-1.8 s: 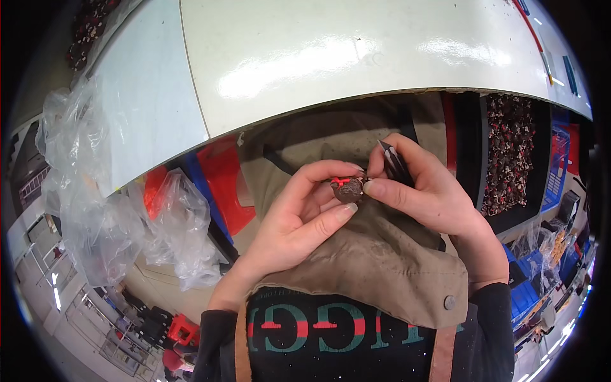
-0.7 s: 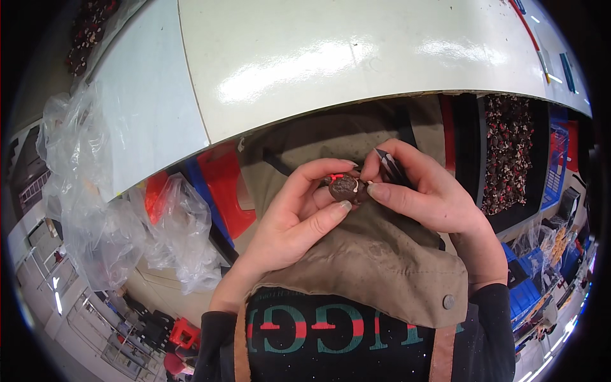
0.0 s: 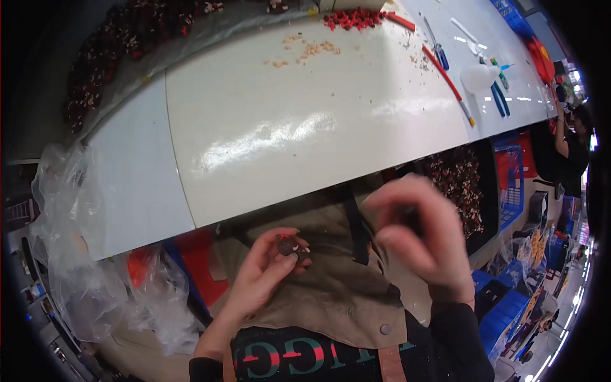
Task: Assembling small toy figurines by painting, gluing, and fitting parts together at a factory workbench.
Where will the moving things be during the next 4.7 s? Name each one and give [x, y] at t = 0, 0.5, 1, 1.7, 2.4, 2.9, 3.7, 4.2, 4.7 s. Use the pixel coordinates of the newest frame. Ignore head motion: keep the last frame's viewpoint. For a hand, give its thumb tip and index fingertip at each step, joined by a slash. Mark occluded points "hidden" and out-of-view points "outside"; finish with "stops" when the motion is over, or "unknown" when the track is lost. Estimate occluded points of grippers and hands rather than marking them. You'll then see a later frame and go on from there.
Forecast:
small brown doll figurine with red bow: [293, 247] [288, 244] [299, 236] stops
black utility knife: [411, 218] [409, 74] [418, 90] stops
left hand: [291, 257]/[293, 230] [278, 235]/[288, 213] [276, 223]/[296, 218] [279, 227]/[297, 220] [280, 224]/[303, 226] [278, 223]/[299, 219] [275, 226]/[300, 218] [276, 229]/[299, 216] [285, 239]/[300, 219]
right hand: [379, 233]/[373, 205] [386, 73]/[389, 56] [325, 253]/[325, 224] [309, 261]/[319, 234] [306, 262]/[311, 226] [307, 258]/[310, 228] [306, 259]/[313, 229] [306, 255]/[313, 234] [308, 253]/[312, 234]

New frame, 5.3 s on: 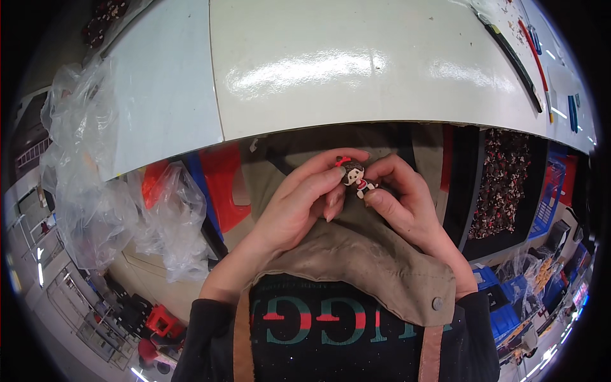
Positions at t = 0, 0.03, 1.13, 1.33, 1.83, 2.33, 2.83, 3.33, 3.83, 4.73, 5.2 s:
small brown doll figurine with red bow: [355, 177] [355, 177] [356, 174] [356, 174] [352, 172] [472, 152] hidden hidden hidden hidden hidden
left hand: [338, 168]/[360, 155] [338, 167]/[360, 156] [343, 168]/[356, 152] [347, 170]/[358, 155] [361, 186]/[362, 153] [297, 186]/[290, 127] [175, 55]/[167, 29] [202, 42]/[193, 23] [191, 55]/[187, 37] [204, 49]/[204, 31] [215, 70]/[214, 51]
right hand: [362, 195]/[366, 181] [362, 195]/[365, 182] [375, 180]/[359, 179] [378, 178]/[358, 180] [378, 173]/[358, 181] [485, 163]/[471, 161] [502, 183]/[497, 185] [333, 102]/[337, 96] [305, 126]/[303, 122] [314, 118]/[302, 119] [358, 177]/[330, 161]

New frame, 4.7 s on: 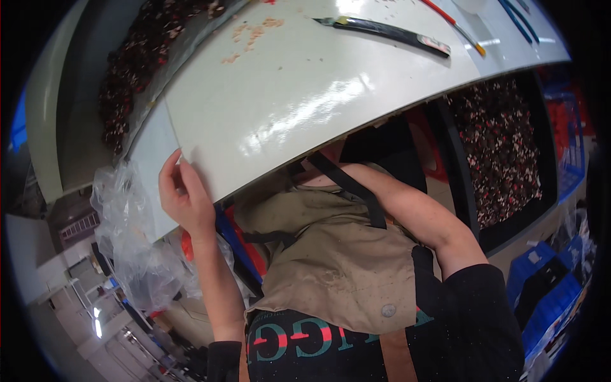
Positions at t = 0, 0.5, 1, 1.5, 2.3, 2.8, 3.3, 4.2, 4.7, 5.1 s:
left hand: [181, 166]/[178, 154] [191, 177]/[185, 168] [195, 172]/[188, 164] [247, 199]/[238, 182] [109, 175]/[96, 159] outside [117, 49]/[121, 43] [270, 218]/[284, 186] [273, 220]/[286, 187] [275, 222]/[286, 188]
right hand: [300, 168]/[295, 170] [314, 214]/[297, 206] [307, 236]/[294, 225] [399, 195]/[388, 172] [222, 186]/[211, 181] [216, 184]/[204, 176] [214, 184]/[205, 178] [372, 165]/[371, 151] [367, 123]/[363, 104] [375, 149]/[369, 136]

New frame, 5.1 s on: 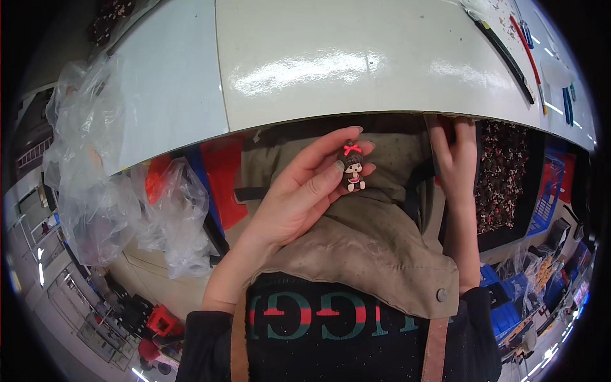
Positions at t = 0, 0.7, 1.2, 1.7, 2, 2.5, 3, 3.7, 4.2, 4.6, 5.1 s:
left hand: [337, 166]/[352, 128] [350, 172]/[358, 127] [346, 164]/[355, 127] [341, 155]/[357, 127] [340, 155]/[356, 127] stops
right hand: [433, 126]/[434, 112] [367, 189]/[376, 173] [365, 185]/[373, 171] [366, 183]/[376, 168] [364, 187]/[376, 169] [360, 187]/[373, 169] [360, 186]/[373, 165] [358, 186]/[375, 160] [361, 182]/[371, 166] [363, 179]/[373, 162] [362, 173]/[359, 164]

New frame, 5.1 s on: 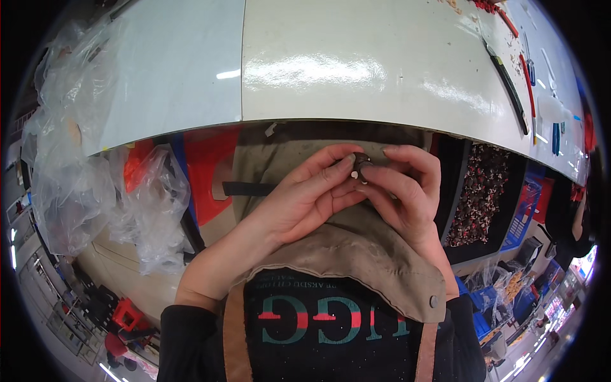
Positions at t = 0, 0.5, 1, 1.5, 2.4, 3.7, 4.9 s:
black utility knife: [508, 88] [508, 88] [515, 63] [449, 178] [382, 190] [382, 196] [385, 198]
small brown doll figurine with red bow: [360, 167] [351, 180] [345, 180] [349, 173] [358, 180] [361, 186] [363, 191]
left hand: [340, 160]/[358, 148] [332, 170]/[353, 149] [323, 174]/[345, 149] [326, 177]/[341, 150] [342, 193]/[344, 162] [344, 200]/[345, 173] [348, 195]/[363, 169]
right hand: [361, 183]/[365, 174] [512, 115]/[517, 101] [516, 76]/[517, 51] [453, 181]/[432, 169] [373, 199]/[381, 184] [373, 202]/[387, 194] [377, 209]/[398, 196]

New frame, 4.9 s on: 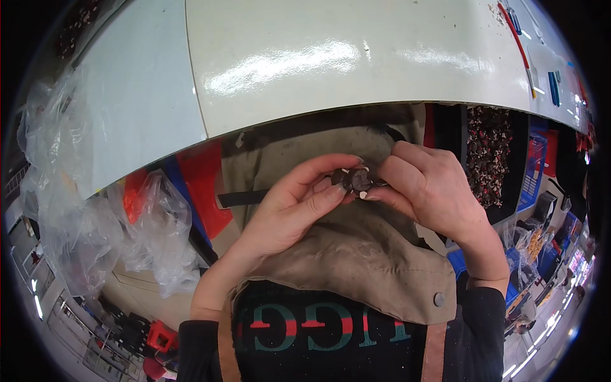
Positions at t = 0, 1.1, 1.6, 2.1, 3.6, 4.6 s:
small brown doll figurine with red bow: [354, 180] [352, 181] [353, 181] [358, 178] [377, 183] [351, 194]
left hand: [337, 188]/[351, 156] [337, 190]/[350, 158] [338, 189]/[350, 158] [344, 185]/[354, 155] [361, 198]/[374, 166] [346, 211]/[355, 176]

